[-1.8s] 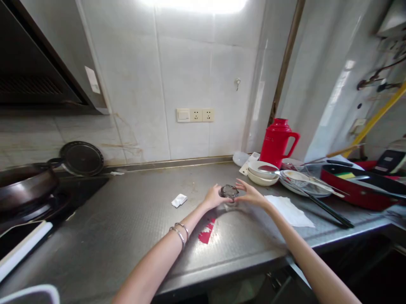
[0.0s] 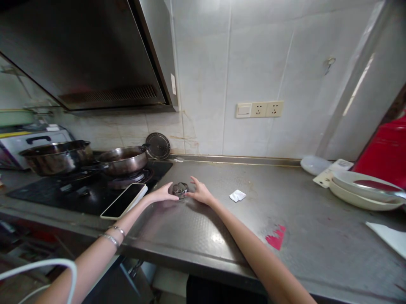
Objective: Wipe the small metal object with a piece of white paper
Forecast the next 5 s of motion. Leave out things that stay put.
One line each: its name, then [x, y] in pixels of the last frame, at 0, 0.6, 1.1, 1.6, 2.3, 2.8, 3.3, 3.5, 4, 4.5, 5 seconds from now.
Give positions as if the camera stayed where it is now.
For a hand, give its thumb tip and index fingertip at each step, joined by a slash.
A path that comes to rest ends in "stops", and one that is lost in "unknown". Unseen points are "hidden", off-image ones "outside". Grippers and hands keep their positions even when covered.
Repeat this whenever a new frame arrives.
small piece of white paper: [237, 195] [237, 195] [237, 195] [237, 195] [237, 195] [237, 195] [237, 195] [237, 195] [237, 196] [193, 204] [181, 199]
left hand: [178, 198]/[174, 183] [213, 182]/[210, 178] [220, 189]/[217, 184] [220, 188]/[217, 183] [220, 189]/[216, 183] [212, 175]/[204, 164] [179, 196]/[170, 182] [177, 197]/[168, 183] [181, 185]/[180, 181] [191, 201]/[192, 204] [177, 204]/[167, 191]
right hand: [185, 196]/[190, 176] [255, 189]/[250, 181] [262, 192]/[259, 191] [262, 192]/[259, 190] [263, 192]/[261, 184] [230, 186]/[230, 173] [186, 200]/[189, 176] [193, 197]/[191, 177] [239, 195]/[236, 194] [198, 203]/[199, 201] [190, 198]/[193, 197]

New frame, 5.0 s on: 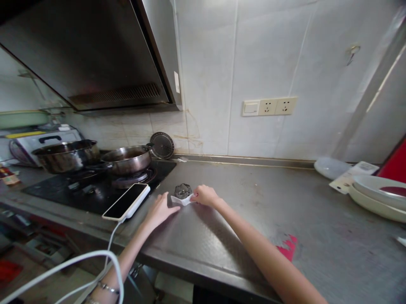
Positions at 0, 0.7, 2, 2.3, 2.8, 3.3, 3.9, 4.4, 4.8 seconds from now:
small round metal dish: [183, 192] [182, 190] [241, 188] [253, 195] [253, 197] [253, 197] [252, 198] [258, 201] [258, 201]
small piece of white paper: [183, 201] [184, 197] [242, 196] [255, 203] [255, 205] [254, 205] [254, 208] [258, 188] [260, 190]
left hand: [178, 207]/[169, 193] [184, 201]/[179, 188] [238, 200]/[238, 188] [251, 206]/[252, 192] [251, 208]/[250, 192] [251, 209]/[249, 193] [252, 213]/[245, 192] [252, 195]/[244, 175] [259, 197]/[257, 187]

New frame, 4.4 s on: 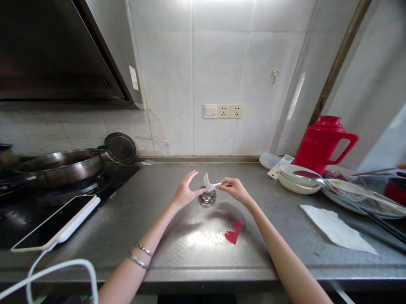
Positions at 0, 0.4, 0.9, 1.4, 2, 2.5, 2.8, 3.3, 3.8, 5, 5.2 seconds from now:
left hand: [204, 191]/[199, 173] [210, 192]/[209, 184] [207, 189]/[207, 190] [204, 188]/[203, 185] [211, 204]/[203, 183] [210, 203]/[205, 187] stops
right hand: [216, 186]/[218, 188] [214, 188]/[216, 190] [213, 190]/[214, 187] [215, 183]/[216, 185] [218, 195]/[212, 198] unknown

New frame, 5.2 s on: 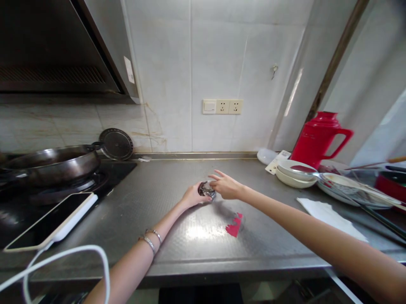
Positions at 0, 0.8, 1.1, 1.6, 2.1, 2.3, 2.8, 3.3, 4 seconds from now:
right hand: [218, 192]/[216, 192] [201, 191]/[203, 173] [209, 193]/[202, 181] [219, 186]/[211, 191] [217, 193]/[215, 194] [214, 197]/[213, 197] [208, 191]/[200, 181] [202, 191]/[200, 176] unknown

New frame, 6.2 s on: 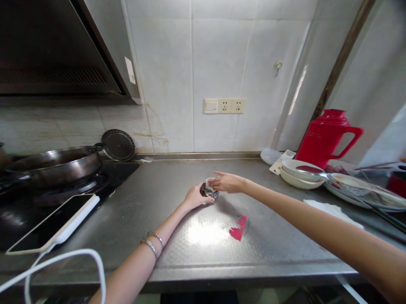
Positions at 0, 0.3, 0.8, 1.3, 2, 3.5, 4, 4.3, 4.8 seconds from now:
small round metal dish: [209, 190] [208, 190] [209, 191] [208, 190] [206, 189] [209, 190] [209, 183] [209, 179] [204, 182]
small piece of white paper: [209, 183] [211, 183] [206, 187] [210, 192] hidden [211, 191] [207, 180] [209, 178] [203, 184]
left hand: [213, 201]/[209, 186] [213, 201]/[209, 186] [213, 200]/[209, 187] [213, 201]/[209, 186] [213, 201]/[210, 187] [211, 189]/[206, 181] unknown
right hand: [223, 189]/[215, 194] [222, 188]/[218, 193] [212, 186]/[210, 190] [213, 199]/[211, 197] [211, 198]/[211, 198] [215, 198]/[215, 196] [208, 186]/[210, 187] [207, 187]/[207, 187] [208, 197]/[202, 195]

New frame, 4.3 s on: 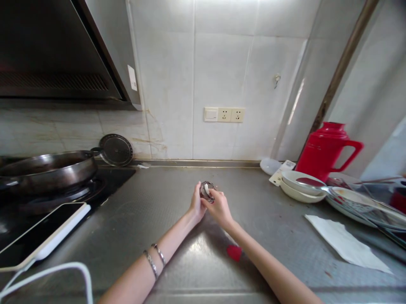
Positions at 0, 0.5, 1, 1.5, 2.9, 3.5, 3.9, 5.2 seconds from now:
small round metal dish: [207, 191] [202, 195] [198, 198] [197, 198] [197, 203] [199, 194] [206, 192] [200, 193]
small piece of white paper: [207, 190] [200, 197] [198, 202] [197, 201] [199, 207] [201, 198] [205, 194] [201, 195]
left hand: [199, 181]/[211, 188] [198, 184]/[206, 187] [201, 184]/[207, 196] [193, 177]/[205, 193] [197, 186]/[199, 202] [192, 179]/[203, 186] stops
right hand: [204, 200]/[204, 200] [205, 211]/[199, 209] [209, 208]/[200, 209] [204, 206]/[200, 208] [202, 215]/[202, 216] [201, 205]/[199, 203] [203, 201]/[205, 205] [212, 204]/[204, 203]

